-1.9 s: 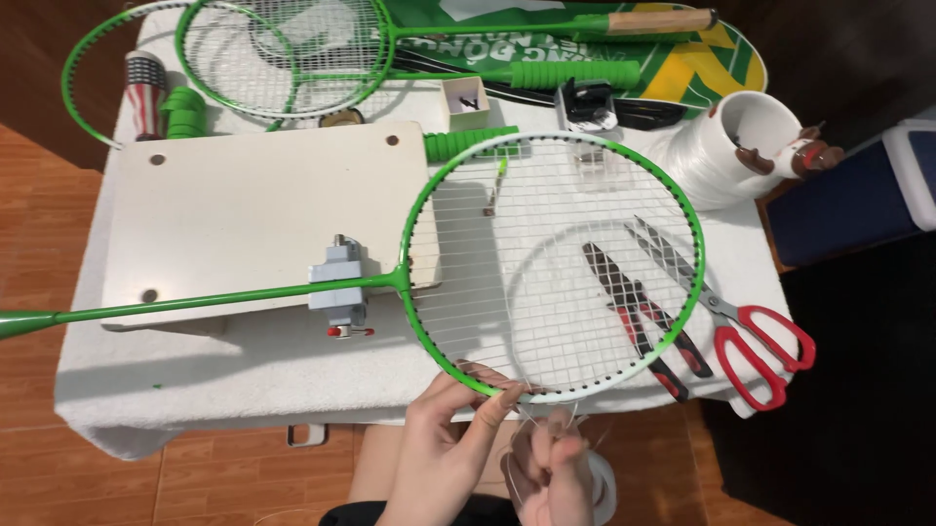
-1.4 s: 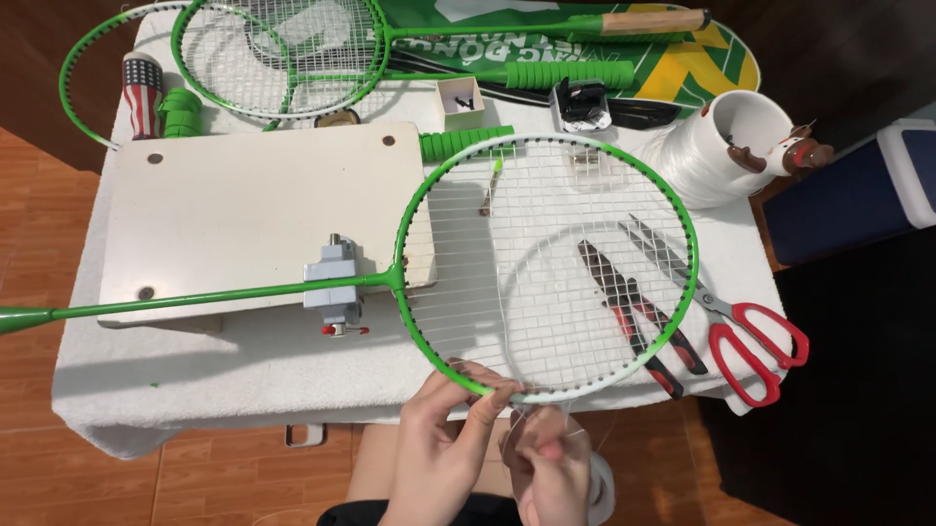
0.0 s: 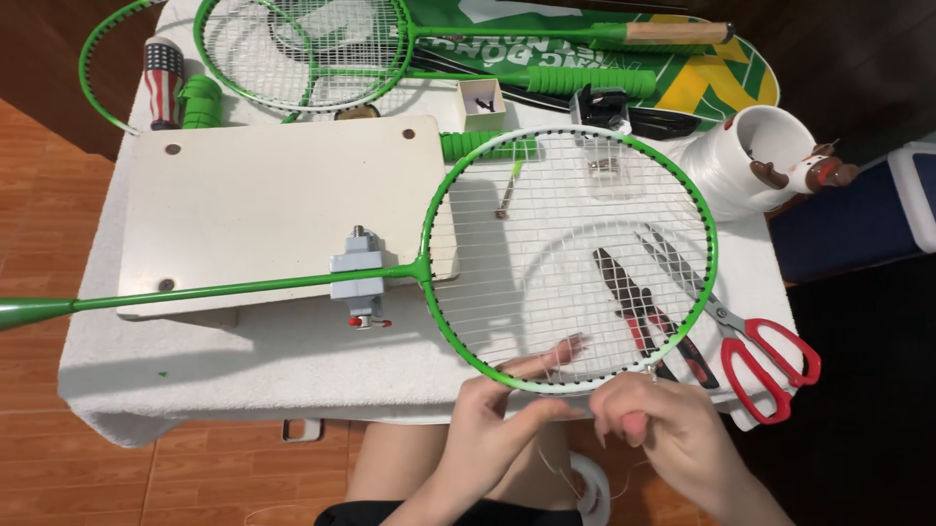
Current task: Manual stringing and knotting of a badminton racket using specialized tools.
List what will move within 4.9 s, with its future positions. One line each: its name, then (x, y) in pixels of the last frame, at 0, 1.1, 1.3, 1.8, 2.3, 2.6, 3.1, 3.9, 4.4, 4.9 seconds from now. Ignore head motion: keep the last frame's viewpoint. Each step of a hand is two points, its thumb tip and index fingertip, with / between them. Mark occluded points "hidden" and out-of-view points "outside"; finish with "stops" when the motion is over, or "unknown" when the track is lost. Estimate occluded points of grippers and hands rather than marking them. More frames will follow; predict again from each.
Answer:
white racket string: (592, 424) (618, 423) (624, 424) (623, 416) (623, 409) (624, 408) (627, 408) (621, 405) (623, 407) (579, 410)
left hand: (562, 409)/(568, 354) (580, 395)/(570, 373) (586, 398)/(567, 377) (586, 397)/(564, 376) (586, 396)/(566, 375) (584, 397)/(566, 374) (581, 398)/(566, 373) (565, 386)/(563, 373) (577, 396)/(576, 379) (547, 446)/(524, 376)
right hand: (608, 419)/(623, 423) (582, 450)/(645, 450) (542, 433)/(598, 443) (540, 429)/(594, 431) (540, 427)/(590, 426) (541, 431)/(592, 430) (548, 428)/(591, 443) (542, 409)/(570, 429) (523, 430)/(589, 428) (607, 456)/(670, 435)

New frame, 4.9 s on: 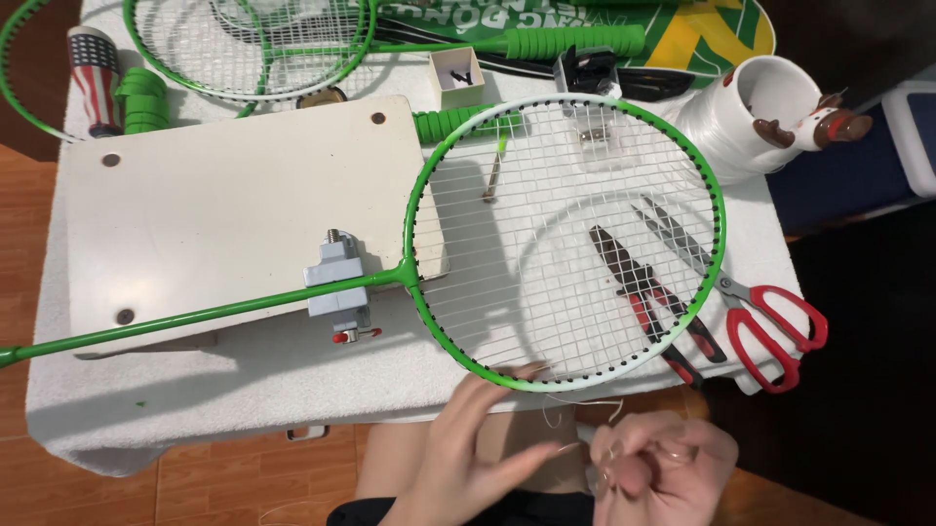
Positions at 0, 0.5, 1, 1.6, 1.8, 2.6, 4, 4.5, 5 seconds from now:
white racket string: (585, 406) (568, 410) (569, 407) (572, 415) (577, 423) (588, 414) (588, 425) (587, 428) (590, 404)
left hand: (554, 450)/(525, 378) (527, 523)/(522, 501) (531, 520)/(506, 521) (512, 496)/outside (447, 452)/(456, 486) (516, 400)/(509, 454) (526, 392)/(523, 450) (528, 391)/(521, 450) (528, 395)/(527, 445)
right hand: (617, 454)/(682, 427) outside/(585, 456) (560, 515)/(584, 447) (548, 493)/(556, 486) (582, 489)/(595, 482) (541, 423)/(565, 435) (535, 440)/(565, 447) (543, 432)/(560, 432) (546, 410)/(565, 412)

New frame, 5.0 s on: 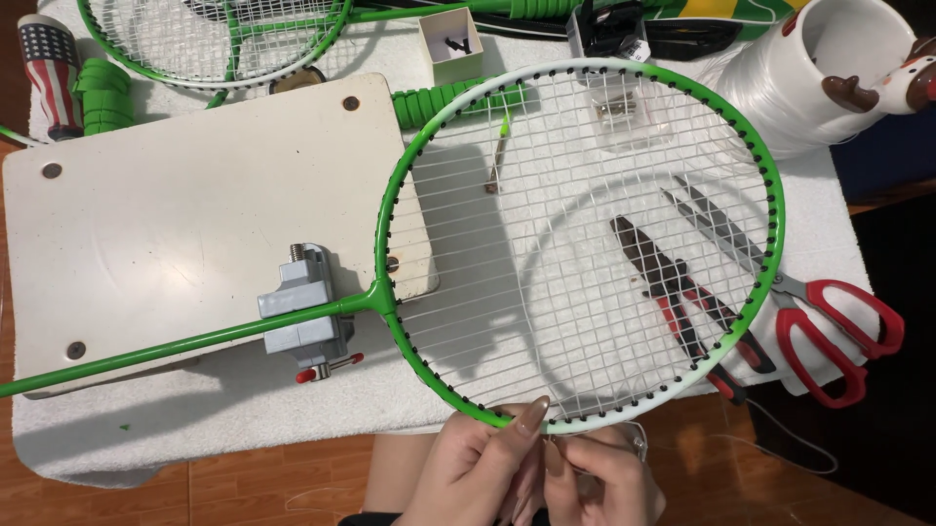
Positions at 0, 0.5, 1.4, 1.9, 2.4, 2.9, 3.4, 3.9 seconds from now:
white racket string: (603, 432) (599, 438) (602, 448) (600, 456) (596, 456) (590, 461) (568, 435) (584, 424)
left hand: (532, 419)/(530, 476) (532, 417)/(524, 483) (534, 420)/(539, 477) (532, 423)/(551, 473) (536, 423)/(558, 465) (533, 430)/(545, 474) (509, 475)/(502, 458) (505, 419)/(506, 397)
right hand: (551, 438)/(573, 441) (567, 446)/(590, 443) (564, 425)/(581, 428) (563, 422)/(582, 407) (565, 425)/(585, 405) (574, 426)/(592, 404) (559, 460)/(566, 442) (550, 444)/(548, 417)

